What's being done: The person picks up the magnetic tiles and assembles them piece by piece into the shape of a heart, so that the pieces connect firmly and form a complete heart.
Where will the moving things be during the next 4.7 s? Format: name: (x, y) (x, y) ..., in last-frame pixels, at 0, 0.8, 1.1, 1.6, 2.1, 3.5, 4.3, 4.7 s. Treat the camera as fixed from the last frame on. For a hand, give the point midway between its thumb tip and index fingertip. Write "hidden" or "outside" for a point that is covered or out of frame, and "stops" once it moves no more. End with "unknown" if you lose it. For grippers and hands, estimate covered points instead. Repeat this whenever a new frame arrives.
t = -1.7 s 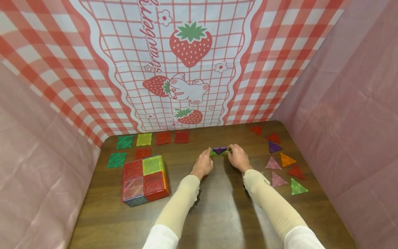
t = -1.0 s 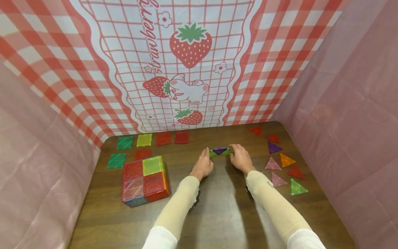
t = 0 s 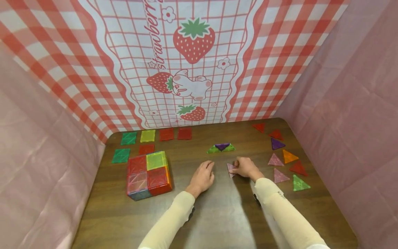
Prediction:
pink triangle tile: (231, 169) (213, 171) (207, 170) (202, 169) (203, 171) (206, 171) stops
pink triangle tile: (275, 160) (275, 160) (275, 160) (271, 157) (239, 160) (213, 167) stops
orange triangle tile: (289, 157) (289, 157) (289, 157) (289, 157) (289, 157) (285, 154) (242, 163) (221, 170)
left hand: (217, 166) (213, 172) (206, 174) (201, 169) (202, 171) (209, 172) stops
right hand: (237, 169) (226, 169) (247, 158) (272, 165) (246, 164) (287, 156) (248, 165) (228, 171)

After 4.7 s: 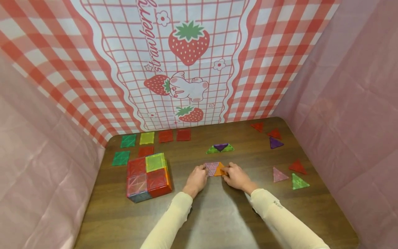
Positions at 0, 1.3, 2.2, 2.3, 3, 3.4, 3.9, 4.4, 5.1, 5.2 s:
pink triangle tile: (207, 172) (216, 160) stops
pink triangle tile: (213, 167) (223, 158) stops
orange triangle tile: (220, 170) (231, 157) stops
pink triangle tile: (279, 176) (279, 176) hidden hidden (236, 176) (218, 179) (212, 179) stops
red triangle tile: (297, 167) (297, 167) (297, 167) (297, 167) (297, 167) (297, 167) (297, 167) (289, 162) (243, 167) (238, 170)
left hand: (211, 173) (218, 159) (217, 159) (217, 159) (213, 164) (219, 175) (216, 177) stops
right hand: (227, 171) (235, 158) unknown

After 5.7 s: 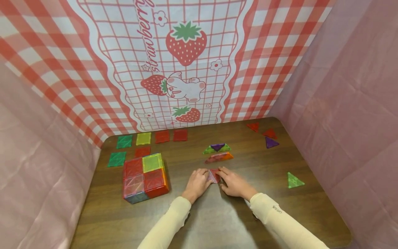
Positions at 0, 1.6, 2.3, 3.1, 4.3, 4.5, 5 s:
pink triangle tile: (211, 178) (208, 178) (212, 178) (215, 177) (213, 170) stops
red triangle tile: (215, 173) (212, 171) (216, 172) (220, 171) (221, 168) stops
light green triangle tile: (294, 181) (274, 176) (233, 176) (227, 175) (230, 167) stops
left hand: (215, 176) (211, 175) (216, 176) (220, 177) (217, 167) stops
right hand: (222, 178) (280, 176) (235, 175) (229, 172) (233, 165) stops

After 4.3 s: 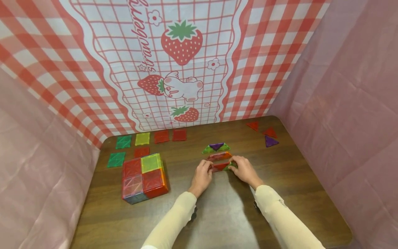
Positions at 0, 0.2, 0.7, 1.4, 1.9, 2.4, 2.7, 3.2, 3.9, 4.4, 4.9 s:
pink triangle tile: (212, 169) (212, 168) (212, 168) (214, 168) (213, 167) (212, 168) (211, 161) (212, 160) hidden hidden hidden
red triangle tile: (220, 167) (220, 166) (220, 165) (221, 165) (221, 165) (221, 164) (219, 159) stops
light green triangle tile: (228, 167) (228, 165) (228, 165) (229, 165) (229, 164) (229, 163) (228, 159) stops
purple triangle tile: (271, 142) (271, 142) (271, 142) (271, 142) (271, 141) (266, 153) (264, 158) stops
left hand: (216, 167) (216, 166) (215, 167) (215, 167) (215, 167) (212, 169) (213, 167) (215, 159) (218, 158) stops
right hand: (232, 165) (232, 163) (232, 163) (262, 149) (266, 146) (265, 159) (264, 165) (265, 166) (227, 156) stops

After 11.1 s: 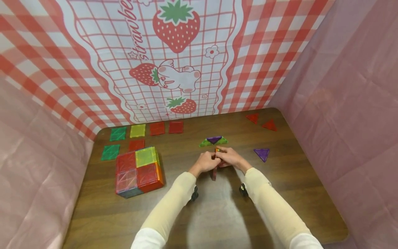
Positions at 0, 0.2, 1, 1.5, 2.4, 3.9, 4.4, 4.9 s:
pink triangle tile: hidden hidden hidden hidden hidden (208, 161) (209, 168) (209, 174)
left hand: (223, 160) (223, 160) (221, 160) (221, 161) (217, 160) (217, 160) (216, 164) (214, 166)
right hand: (219, 149) (219, 150) (217, 151) (216, 152) (221, 154) (218, 158) (222, 166) (224, 167)

